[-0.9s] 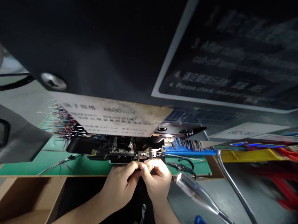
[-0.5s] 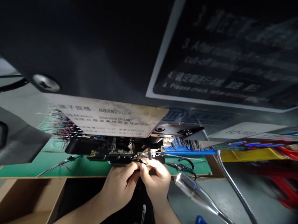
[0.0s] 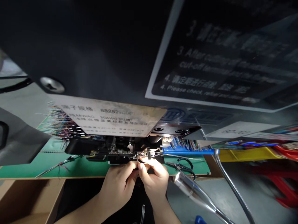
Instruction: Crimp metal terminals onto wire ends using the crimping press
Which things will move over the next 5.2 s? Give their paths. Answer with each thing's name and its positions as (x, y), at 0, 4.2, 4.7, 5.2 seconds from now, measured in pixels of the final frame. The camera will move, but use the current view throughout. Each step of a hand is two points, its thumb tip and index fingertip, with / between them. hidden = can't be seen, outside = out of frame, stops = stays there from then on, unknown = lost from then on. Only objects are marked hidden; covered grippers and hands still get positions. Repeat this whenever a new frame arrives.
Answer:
multicolored wire harness with black sleeve: (61, 163) (61, 163) (61, 163) (68, 159)

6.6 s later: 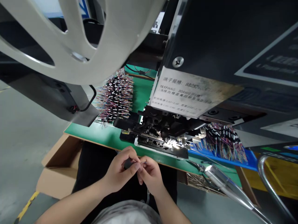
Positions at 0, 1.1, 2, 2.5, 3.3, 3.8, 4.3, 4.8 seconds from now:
multicolored wire harness with black sleeve: (135, 164) (162, 170) (159, 163) (157, 173) (161, 159) (161, 156) stops
left hand: (139, 163)/(138, 165) (166, 175)/(178, 167) (164, 161)/(165, 160) (172, 170)/(171, 170) (166, 161)/(168, 161) (163, 156)/(169, 156) (166, 158)/(167, 159) (166, 157)/(168, 159)
right hand: (138, 165)/(138, 168) (172, 165)/(172, 168) (168, 157)/(169, 162) (164, 161)/(167, 162) (170, 151)/(169, 148) (168, 149)/(167, 148) (167, 149)/(167, 150) (169, 150)/(169, 149)

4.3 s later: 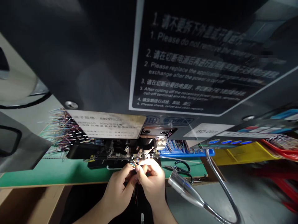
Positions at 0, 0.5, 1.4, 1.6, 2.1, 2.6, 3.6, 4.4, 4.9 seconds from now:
left hand: (137, 175)/(139, 175) (137, 174)/(140, 175) (135, 174)/(137, 178) (135, 175)/(139, 176) (135, 174)/(141, 171) (133, 176)/(139, 176) (136, 177)/(140, 176) (132, 173)/(139, 168) (133, 175)/(139, 176)

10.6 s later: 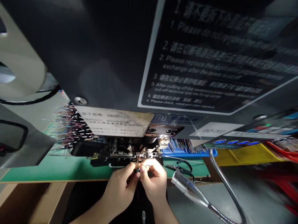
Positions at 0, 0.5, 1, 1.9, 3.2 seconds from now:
right hand: (142, 165)/(141, 168) (141, 166)/(139, 165) (142, 165)/(141, 168) (142, 164)/(139, 162) (142, 168)/(141, 162)

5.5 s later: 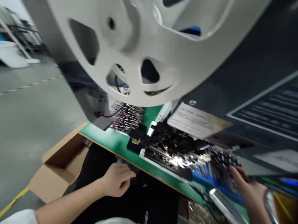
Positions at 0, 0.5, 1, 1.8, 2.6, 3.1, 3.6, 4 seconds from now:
multicolored wire harness with black sleeve: hidden hidden (116, 150) (143, 174) (143, 176) (144, 180) (159, 186) (172, 180)

